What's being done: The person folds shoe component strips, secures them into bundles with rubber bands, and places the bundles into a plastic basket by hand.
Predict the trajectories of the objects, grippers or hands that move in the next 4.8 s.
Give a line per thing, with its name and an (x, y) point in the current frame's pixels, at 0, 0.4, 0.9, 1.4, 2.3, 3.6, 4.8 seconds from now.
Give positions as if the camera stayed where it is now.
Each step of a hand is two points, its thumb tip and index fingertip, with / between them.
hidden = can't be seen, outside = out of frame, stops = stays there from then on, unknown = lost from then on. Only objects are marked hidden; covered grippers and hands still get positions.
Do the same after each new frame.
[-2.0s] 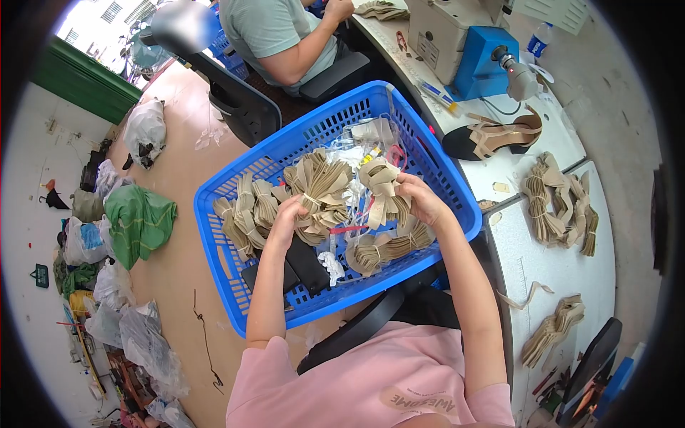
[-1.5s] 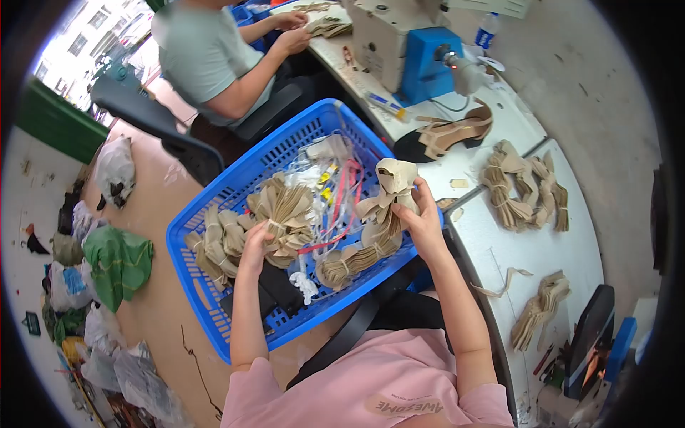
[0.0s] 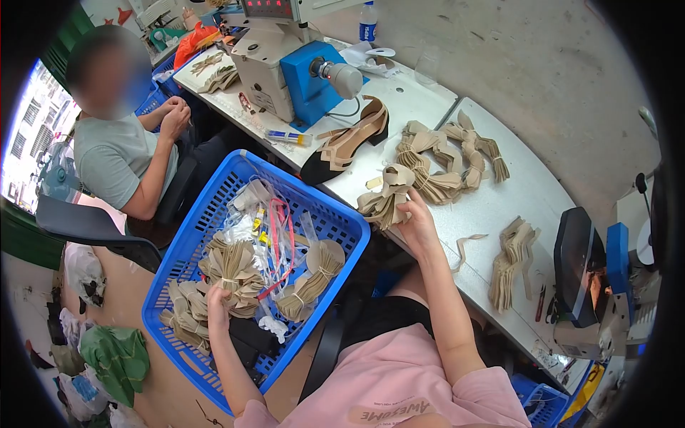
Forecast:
thick beige strip bundle: (238, 281) (238, 281) (247, 281) (271, 301) (297, 288) (312, 273) (411, 213)
fanned beige strip bundle: (226, 264) (227, 264) (227, 267) (239, 284) (247, 288) (233, 285) (239, 276)
left hand: (224, 292)/(230, 279) (225, 292)/(232, 278) (230, 296)/(236, 276) (232, 314)/(248, 282) (275, 305)/(269, 277) (264, 297)/(258, 277) (237, 302)/(246, 267)
right hand: (401, 206)/(398, 181) (391, 201)/(400, 179) (388, 194)/(400, 178) (290, 299)/(263, 273) (311, 286)/(288, 279) (327, 290)/(329, 244) (387, 216)/(390, 203)

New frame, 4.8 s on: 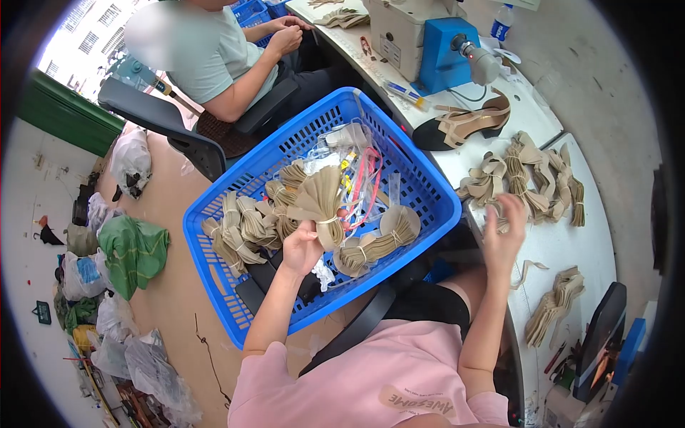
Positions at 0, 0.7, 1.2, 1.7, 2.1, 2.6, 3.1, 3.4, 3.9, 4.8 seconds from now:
fanned beige strip bundle: (322, 209) (262, 201) (267, 200) (267, 200) (267, 200) (267, 200) (267, 200) (267, 200) (267, 200) hidden
V-shaped beige strip bundle: (375, 245) (368, 247) (367, 246) (349, 189) (339, 200) (328, 214) (323, 215) (324, 214) (291, 195) (222, 232)
left hand: (312, 234)/(333, 202) (272, 210)/(250, 198) (350, 265)/(356, 247) (335, 229)/(320, 192) (320, 214)/(320, 202) (319, 213)/(333, 208) (320, 216)/(334, 208) (321, 216)/(335, 210) (288, 202)/(292, 197) (324, 198)/(321, 174)
right hand: (491, 208)/(499, 197) (401, 239)/(398, 226) (399, 237)/(395, 227) (380, 203)/(390, 184) (372, 208)/(377, 191) (365, 216)/(367, 193) (351, 211)/(339, 205) (357, 218)/(344, 212) (381, 232)/(374, 229) (381, 233)/(377, 229)

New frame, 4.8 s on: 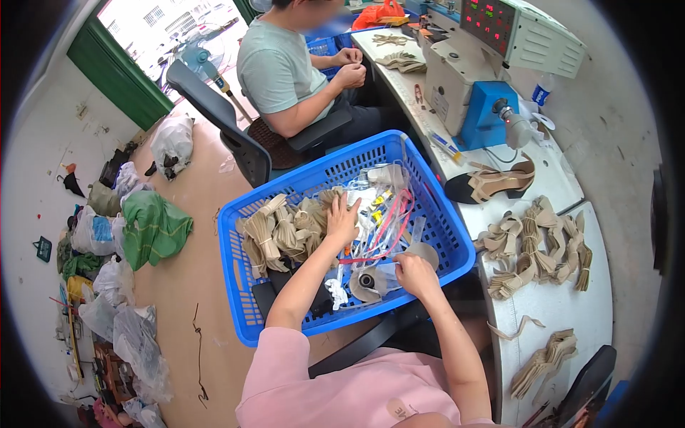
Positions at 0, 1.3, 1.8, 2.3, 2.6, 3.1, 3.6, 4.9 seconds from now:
banded stack of white pieces: (385, 175) (385, 175) (392, 179) (395, 175) (415, 199) (423, 243) stops
left hand: (356, 226)/(357, 204) (358, 195)/(354, 190) (382, 181)/(372, 179) (375, 186)/(372, 183) (392, 216)/(395, 220) (406, 257)/(405, 252) (374, 254)/(377, 247) (402, 305)/(396, 298)
right hand: (400, 267)/(397, 263) (401, 267)/(400, 265) (400, 265)/(397, 264) (401, 265)/(398, 264) (411, 251)/(415, 233) (435, 255)/(440, 240) (441, 245)/(453, 229) (442, 263)/(442, 260)

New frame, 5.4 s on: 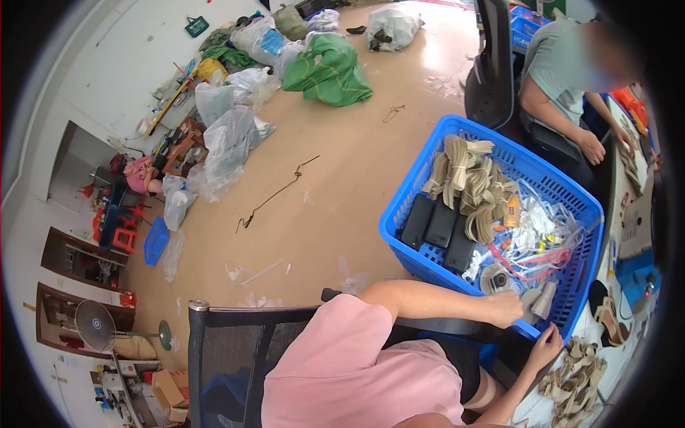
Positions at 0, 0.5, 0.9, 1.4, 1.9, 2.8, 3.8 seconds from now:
left hand: (506, 321)/(507, 316) (506, 320)/(506, 317) (507, 319)/(507, 316) (511, 326)/(514, 319) (513, 330)/(514, 320) (513, 328)/(513, 317) (510, 425)/(516, 427)
right hand: (552, 328)/(554, 325) (553, 321)/(559, 309) (582, 298)/(613, 283) unknown

